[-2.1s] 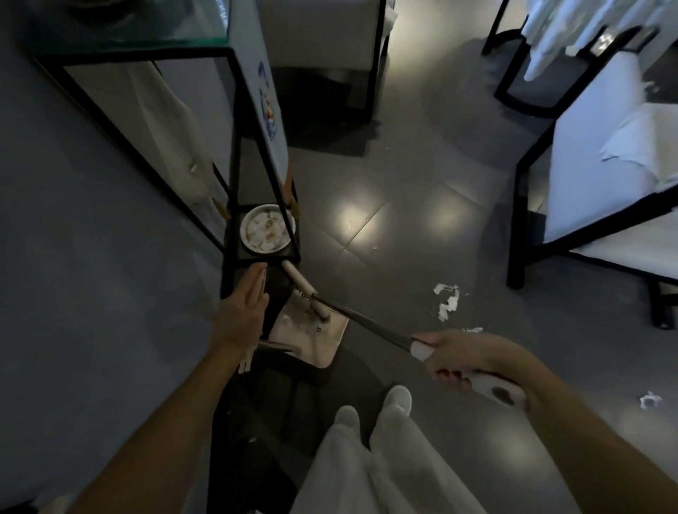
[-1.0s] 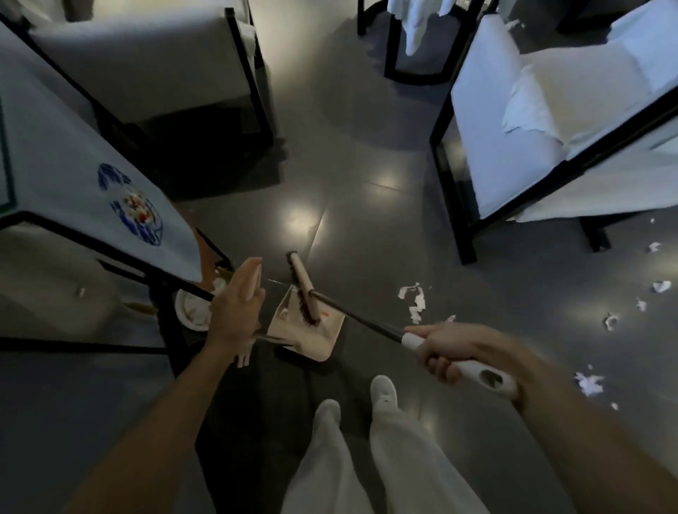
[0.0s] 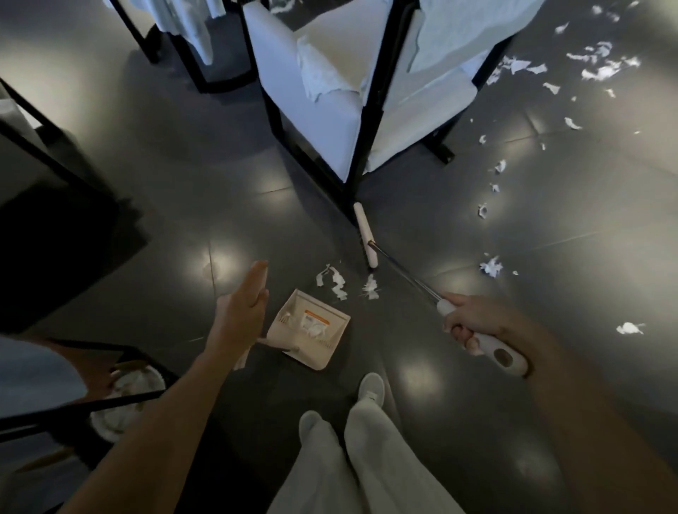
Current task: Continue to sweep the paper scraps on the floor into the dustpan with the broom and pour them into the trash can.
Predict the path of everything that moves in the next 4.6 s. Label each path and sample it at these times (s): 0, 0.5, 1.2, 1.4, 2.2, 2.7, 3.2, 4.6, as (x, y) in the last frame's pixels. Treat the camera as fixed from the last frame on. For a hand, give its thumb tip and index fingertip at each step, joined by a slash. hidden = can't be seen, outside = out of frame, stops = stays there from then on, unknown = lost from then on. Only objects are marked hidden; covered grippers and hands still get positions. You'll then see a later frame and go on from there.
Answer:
broom with white grip: (408, 276) (358, 298) (362, 353) (406, 392) outside outside outside outside
beige long-handled dustpan: (308, 331) (288, 300) (309, 319) (331, 345) (287, 443) (296, 452) (467, 506) (621, 291)
left hand: (263, 287)/(266, 261) (246, 243)/(254, 223) (283, 258)/(300, 238) (311, 285)/(331, 269) (296, 379)/(321, 393) (339, 400)/(370, 403) (506, 456)/(549, 468) (595, 244)/(626, 227)
right hand: (448, 330)/(442, 293) (380, 341)/(377, 339) (383, 439)/(394, 387) (416, 493)/(430, 437) outside outside outside outside/(675, 348)

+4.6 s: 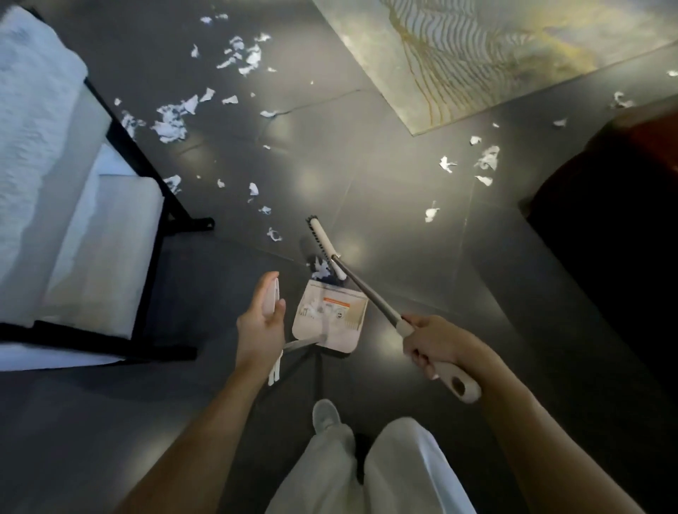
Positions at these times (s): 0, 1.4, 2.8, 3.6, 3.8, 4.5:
broom with white grip: (371, 294) (275, 144) (243, 64) (206, 38) (182, 24) (179, 43)
beige long-handled dustpan: (329, 317) (256, 190) (230, 100) (192, 71) (184, 59) (173, 39)
left hand: (280, 300)/(279, 273) (203, 175)/(197, 158) (185, 95)/(175, 79) (153, 67)/(142, 49) (147, 60)/(134, 41) (139, 52)/(123, 39)
right hand: (404, 347)/(392, 330) (307, 158)/(300, 162) (280, 63)/(267, 67) (242, 24)/(237, 40) (213, 19)/(210, 30) (199, 23)/(197, 40)

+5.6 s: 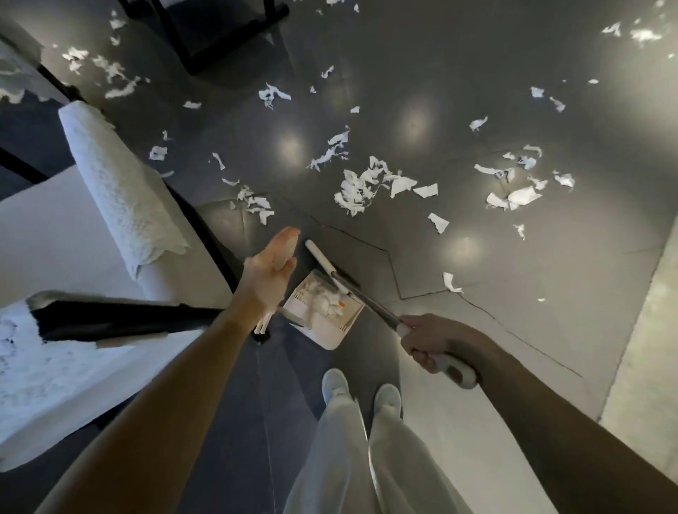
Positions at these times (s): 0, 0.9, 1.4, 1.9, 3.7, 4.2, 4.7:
broom with white grip: (373, 305) (528, 336) (514, 365) outside outside outside outside
beige long-handled dustpan: (322, 312) (424, 345) (445, 337) (568, 304) outside outside outside
left hand: (292, 256)/(301, 233) (389, 297)/(409, 279) (426, 275)/(449, 259) (551, 254)/(584, 240) outside/(673, 95) outside outside/(674, 85)
right hand: (406, 348)/(393, 336) (549, 401)/(539, 389) (556, 438)/(551, 416) outside outside outside outside

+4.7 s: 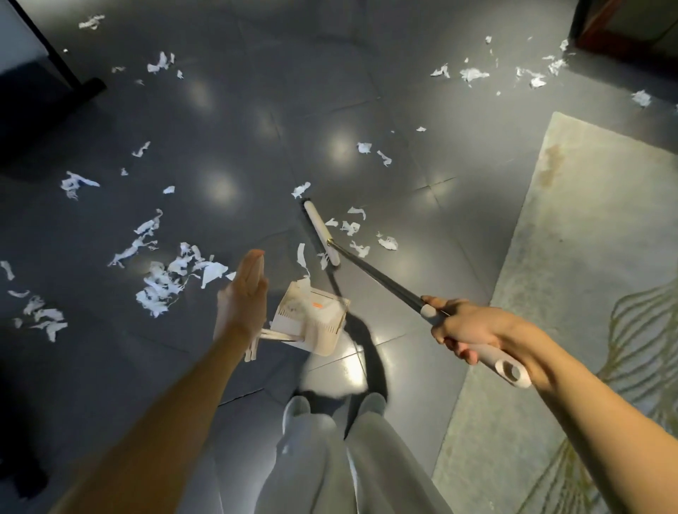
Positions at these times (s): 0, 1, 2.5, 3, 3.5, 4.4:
broom with white grip: (383, 280) (378, 213) (414, 213) (337, 199) (330, 133) (317, 171)
beige long-handled dustpan: (308, 319) (302, 225) (324, 219) (306, 208) (272, 187) (270, 179)
left hand: (259, 273)/(257, 250) (269, 183)/(269, 163) (299, 178)/(307, 158) (275, 162)/(282, 141) (226, 153)/(226, 137) (231, 148)/(230, 124)
right hand: (439, 337)/(417, 301) (434, 253)/(411, 234) (438, 252)/(431, 243) (366, 231)/(360, 219) (357, 159)/(349, 149) (360, 181)/(342, 180)

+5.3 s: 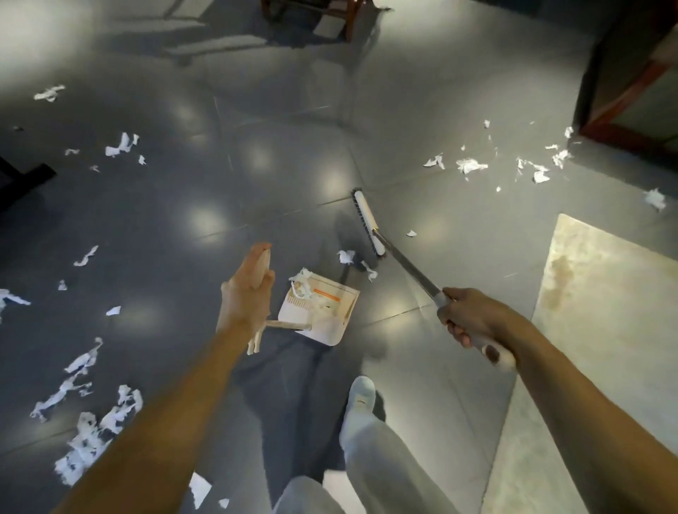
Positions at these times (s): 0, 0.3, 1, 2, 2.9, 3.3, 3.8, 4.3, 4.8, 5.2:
broom with white grip: (413, 270) (441, 214) (390, 263) (311, 370) (273, 332) (259, 267) (195, 417) outside outside outside
beige long-handled dustpan: (318, 308) (348, 259) (338, 244) (212, 439) (215, 493) (232, 386) (224, 505) outside outside outside
left hand: (262, 270)/(274, 248) (303, 209)/(319, 184) (316, 196)/(325, 173) (148, 469)/(139, 443) outside (155, 428)/(128, 411) outside outside outside outside
right hand: (442, 318)/(434, 311) (465, 253)/(457, 248) (433, 305)/(419, 285) (396, 398)/(356, 349) (324, 343)/(299, 316) (296, 269)/(287, 269) (238, 404)/(227, 414) outside outside (12, 484)/(4, 467)

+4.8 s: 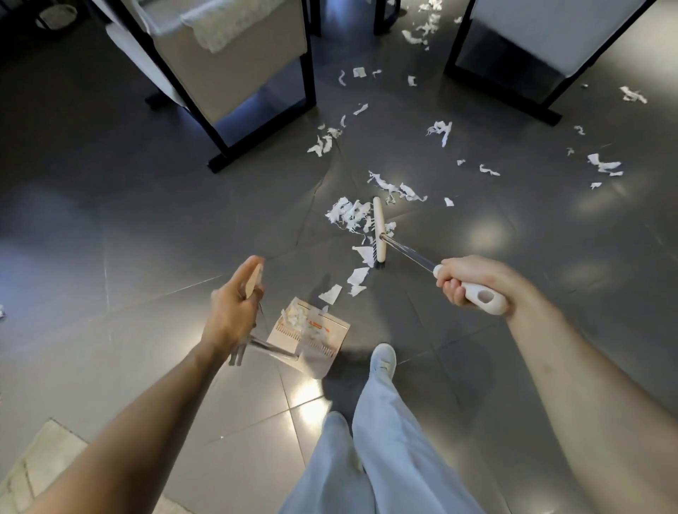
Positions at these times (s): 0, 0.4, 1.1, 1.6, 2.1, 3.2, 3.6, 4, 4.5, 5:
broom with white grip: (413, 255) (432, 194) (405, 218) (347, 169) (322, 206) outside outside outside outside outside
beige long-handled dustpan: (307, 338) (347, 257) (343, 220) (291, 194) (279, 190) outside outside outside outside outside
pile of white paper scraps: (354, 216) (354, 216) (341, 175) (306, 167) (271, 173) outside outside outside outside hidden
left hand: (260, 282)/(257, 256) (305, 223)/(304, 200) (315, 172)/(317, 150) (268, 161)/(273, 136) (256, 150)/(257, 124) outside outside outside outside outside
right hand: (439, 284)/(432, 273) (456, 224)/(445, 209) (445, 244)/(429, 226) (368, 195)/(362, 179) (350, 228)/(341, 216) outside outside outside outside outside

